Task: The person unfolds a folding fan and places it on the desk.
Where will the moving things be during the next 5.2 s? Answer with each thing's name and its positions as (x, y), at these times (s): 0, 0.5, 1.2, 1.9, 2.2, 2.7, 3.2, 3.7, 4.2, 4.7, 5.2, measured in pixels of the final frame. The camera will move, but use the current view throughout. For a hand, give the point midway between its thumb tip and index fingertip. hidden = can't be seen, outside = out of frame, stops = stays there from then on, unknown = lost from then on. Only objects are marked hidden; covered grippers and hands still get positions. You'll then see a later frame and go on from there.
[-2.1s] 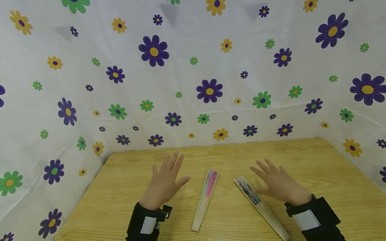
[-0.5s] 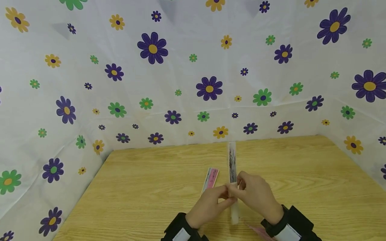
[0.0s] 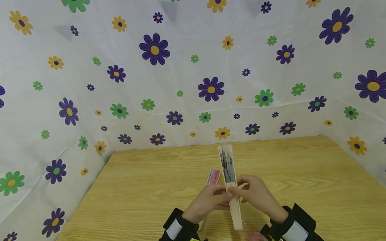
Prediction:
folding fan with blossom and bird painting and pink tassel: (231, 185) (232, 184) (233, 183) (232, 179) (232, 176) (231, 175) (232, 173) (232, 172) (232, 171) (232, 169) (232, 166)
left hand: (225, 188) (224, 188) (225, 189) (222, 188) (221, 187) (220, 186) (219, 185) (218, 184) (218, 183) (218, 183) (216, 181)
right hand: (221, 183) (223, 182) (226, 180) (229, 177) (232, 174) (234, 173) (236, 172) (237, 171) (240, 172) (242, 171) (244, 170)

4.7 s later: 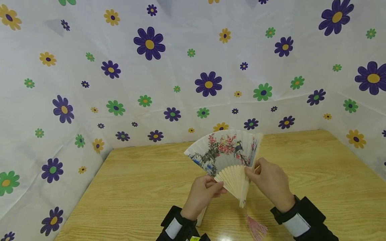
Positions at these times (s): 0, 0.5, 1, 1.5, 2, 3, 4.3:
folding fan with blossom and bird painting and pink tassel: (230, 165) (230, 162) (229, 161) (229, 160) (228, 157) (227, 153) (223, 147)
left hand: (216, 179) (214, 177) (213, 177) (211, 176) (209, 173) (206, 170) (198, 165)

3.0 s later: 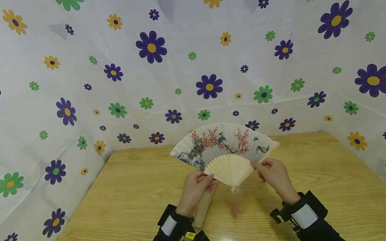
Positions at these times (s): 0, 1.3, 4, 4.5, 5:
folding fan with blossom and bird painting and pink tassel: (228, 155) (223, 148) (292, 165) (290, 173) (290, 173)
left hand: (207, 172) (199, 167) (263, 172) (221, 160) (149, 148)

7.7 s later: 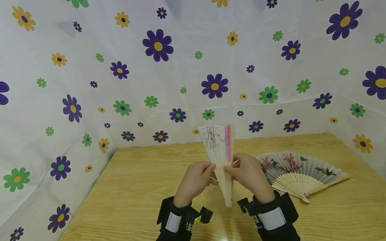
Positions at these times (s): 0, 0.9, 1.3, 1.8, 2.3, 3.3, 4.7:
pink and white folding fan: (223, 163) (222, 160) (221, 159) (220, 157) (220, 155) (218, 149) (214, 140)
left hand: (210, 165) (206, 165) (204, 164) (201, 163) (200, 161) (194, 155) (186, 151)
right hand: (220, 163) (224, 162) (225, 161) (228, 162) (231, 161) (233, 159) (237, 149)

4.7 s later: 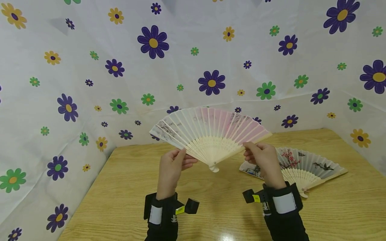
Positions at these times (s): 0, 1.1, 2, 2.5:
pink and white folding fan: (211, 137) (208, 134) (203, 133) (184, 140)
left hand: (183, 149) (175, 148) (168, 148) (155, 151)
right hand: (235, 146) (251, 142) (253, 148) (235, 149)

